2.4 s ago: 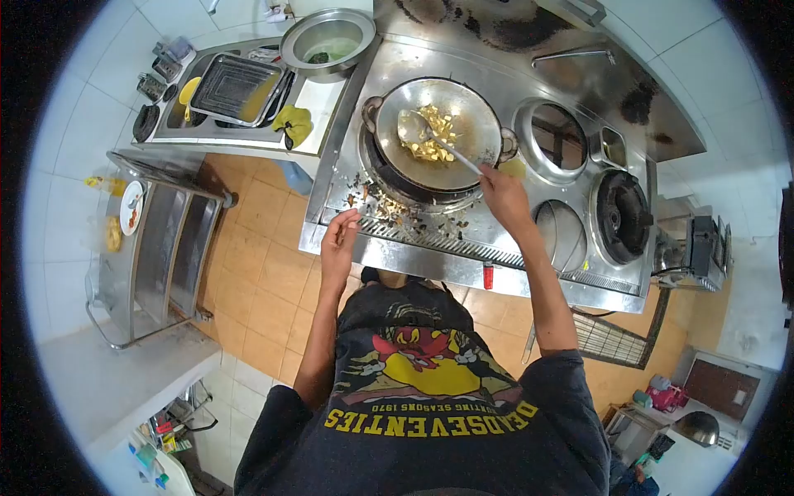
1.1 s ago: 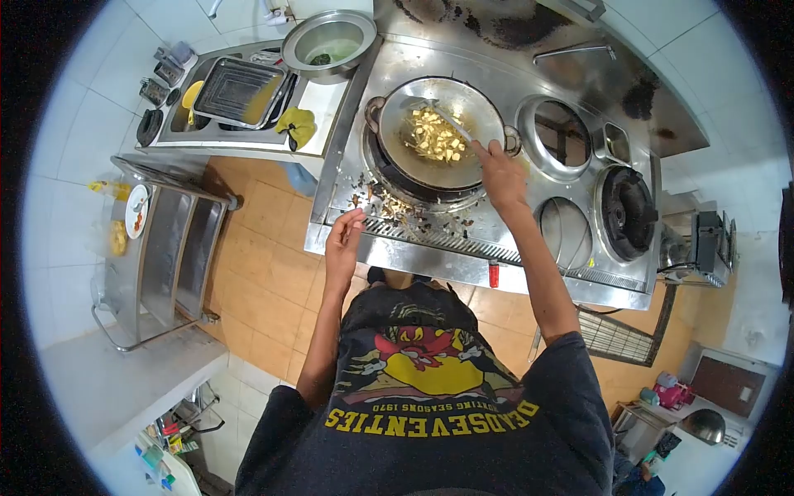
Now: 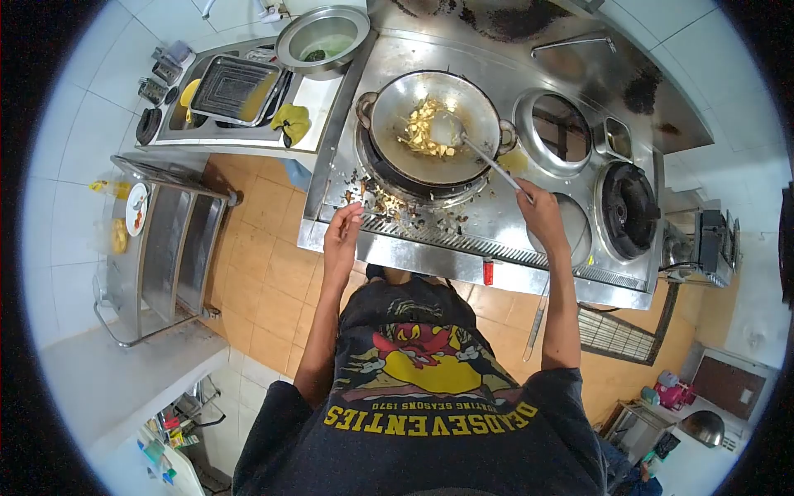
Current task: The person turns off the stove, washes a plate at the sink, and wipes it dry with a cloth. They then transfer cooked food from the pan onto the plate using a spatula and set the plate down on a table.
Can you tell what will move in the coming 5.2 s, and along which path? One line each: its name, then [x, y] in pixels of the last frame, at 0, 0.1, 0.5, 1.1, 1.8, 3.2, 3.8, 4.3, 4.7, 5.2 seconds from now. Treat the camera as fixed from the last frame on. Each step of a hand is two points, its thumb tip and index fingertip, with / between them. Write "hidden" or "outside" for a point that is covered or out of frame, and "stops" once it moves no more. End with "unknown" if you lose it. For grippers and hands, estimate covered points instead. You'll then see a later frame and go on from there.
long metal spatula: [481, 154] [481, 161] [495, 128] [473, 133] [469, 123] [441, 178] stops
metal stove knob: hidden hidden hidden hidden hidden hidden [462, 284] [447, 270] stops
left hand: [358, 219]/[359, 207] [361, 219]/[361, 207] [372, 219]/[371, 206] [372, 220]/[371, 207] [352, 221]/[353, 209] [407, 281]/[410, 268] [426, 301]/[425, 288] [433, 289]/[430, 276] stops
right hand: [520, 193]/[517, 181] [521, 196]/[517, 186] [529, 169]/[527, 157] [508, 168]/[500, 151] [494, 180]/[490, 156] [465, 295]/[470, 278] [455, 302]/[462, 291] [444, 273]/[454, 266] stops

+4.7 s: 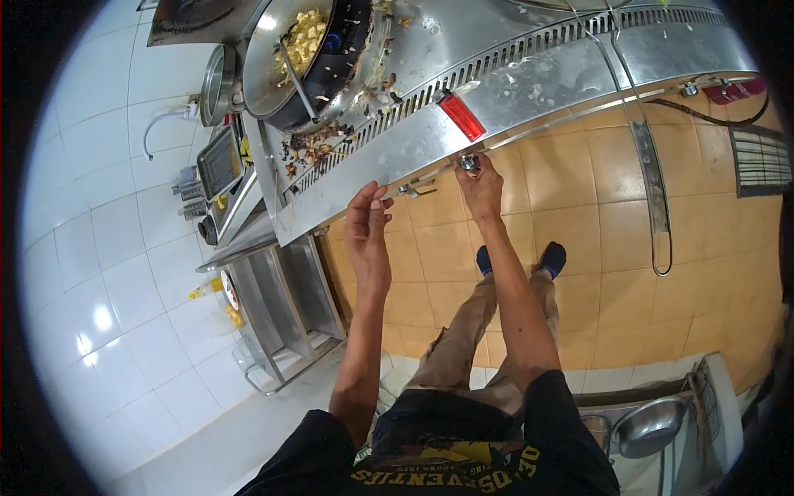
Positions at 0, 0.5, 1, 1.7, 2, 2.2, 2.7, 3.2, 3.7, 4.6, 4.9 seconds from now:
left hand: [378, 202]/[374, 185] [377, 204]/[375, 187] [375, 206]/[372, 189] [325, 257]/[327, 237] [281, 346]/[278, 331] [277, 376]/[276, 363] [277, 407]/[274, 399] [297, 431]/[296, 422] [347, 471]/[344, 464] outside outside
right hand: [458, 168]/[471, 155] [460, 168]/[471, 154] [458, 167]/[471, 154] [473, 225]/[488, 206] [420, 309]/[426, 290] [349, 342]/[355, 324] [269, 378]/[273, 363] [283, 414]/[283, 404] [335, 461]/[336, 453] outside outside

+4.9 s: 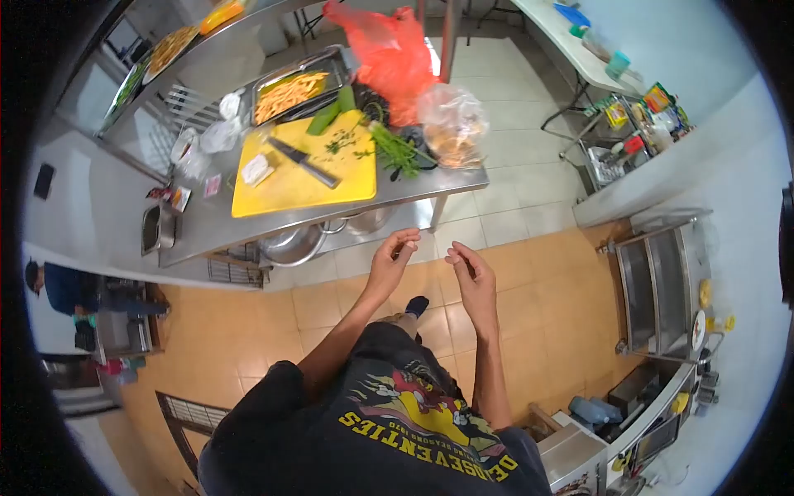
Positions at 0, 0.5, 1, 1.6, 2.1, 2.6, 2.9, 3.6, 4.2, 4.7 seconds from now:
left hand: [411, 244]/[415, 233] [328, 251]/[330, 238] [240, 225]/[243, 214] [282, 189]/[288, 179] [357, 167]/[363, 160] [458, 154]/[467, 149] [520, 179]/[527, 175] [643, 275]/[642, 273] [691, 307]/[689, 308] [698, 335]/[696, 335]
right hand: [454, 257]/[452, 246] [343, 257]/[346, 244] [258, 219]/[261, 209] [318, 189]/[321, 181] [407, 186]/[411, 182] [492, 188]/[496, 184] [550, 225]/[551, 221] [641, 327]/[639, 322] [682, 346]/[679, 346] [692, 370]/[691, 368]

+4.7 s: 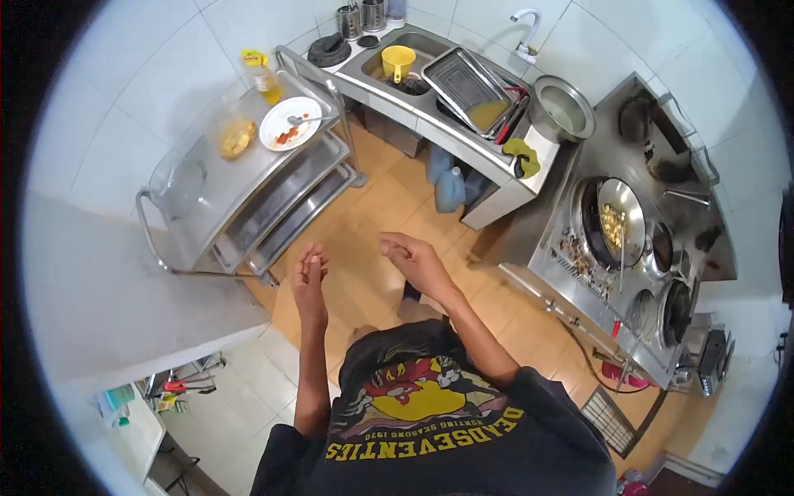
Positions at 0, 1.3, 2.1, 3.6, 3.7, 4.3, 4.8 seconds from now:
dark rectangular metal tray: [468, 91] [468, 91] [466, 84] [460, 78] [460, 78] [465, 71] [459, 74]
left hand: [313, 258]/[313, 245] [438, 95]/[434, 96] [444, 98]/[436, 100] [430, 77]/[425, 82] [430, 76]/[425, 81] [443, 70]/[434, 78] [436, 71]/[426, 78]
right hand: [387, 251]/[381, 239] [495, 123]/[495, 123] [485, 137]/[489, 138] [485, 121]/[489, 127] [484, 120]/[489, 125] [485, 107]/[486, 115] [485, 125]/[484, 127]

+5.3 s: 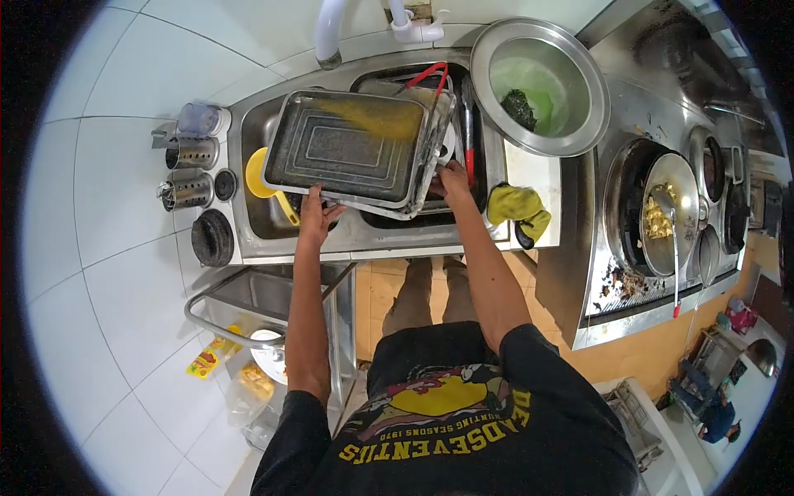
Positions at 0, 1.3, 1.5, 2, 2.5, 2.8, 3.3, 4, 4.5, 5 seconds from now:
dark rectangular metal tray: [346, 146] [340, 146] [338, 148] [327, 148] [289, 155] stops
silver tray with red handle: [431, 118] [428, 133] [429, 133] [396, 105] [382, 220] stops
white plate: [445, 145] [483, 208] [482, 214] [440, 188] [395, 153] [379, 146] [382, 148] [393, 136] [402, 132] [385, 134]
left hand: [314, 184]/[318, 184] [320, 182]/[309, 184] [320, 182]/[306, 186] [305, 194]/[292, 193] [347, 161]/[352, 154] [332, 161]/[336, 151] [334, 163]/[337, 154] [339, 157]/[347, 147] [364, 154]/[365, 147] [346, 145]/[345, 138]
right hand: [435, 167]/[435, 163] [513, 230]/[512, 232] [517, 237]/[514, 234] [488, 210]/[486, 201] [448, 161]/[449, 157] [455, 71]/[463, 49] [450, 46]/[447, 26] [360, 164]/[348, 139] [429, 99]/[440, 81] [382, 129]/[383, 105]

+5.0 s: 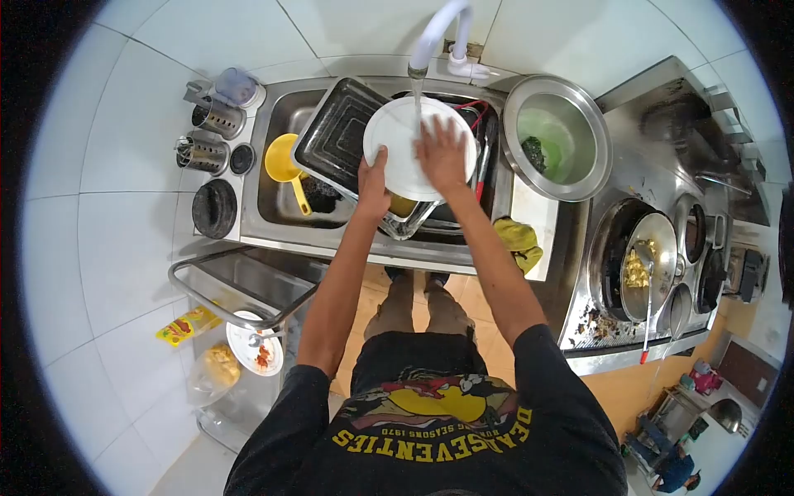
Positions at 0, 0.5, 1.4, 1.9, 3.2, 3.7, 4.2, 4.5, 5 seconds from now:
white plate: [419, 149] [411, 162] [425, 135] [427, 141] [389, 168] [386, 176] [393, 189] [388, 203] [371, 254]
left hand: [384, 149]/[381, 143] [383, 143]/[377, 137] [394, 130]/[396, 128] [401, 159]/[388, 157] [365, 182]/[353, 166] [367, 195]/[355, 175] [374, 210]/[361, 188] [370, 231]/[361, 212] [355, 292]/[341, 272]
right hand: [417, 144]/[423, 123] [437, 178]/[437, 170] [418, 171]/[408, 137] [456, 141]/[455, 131] [493, 65]/[495, 68] [494, 52]/[499, 53] [499, 74]/[500, 72] [510, 185]/[506, 176] [508, 263]/[504, 248]

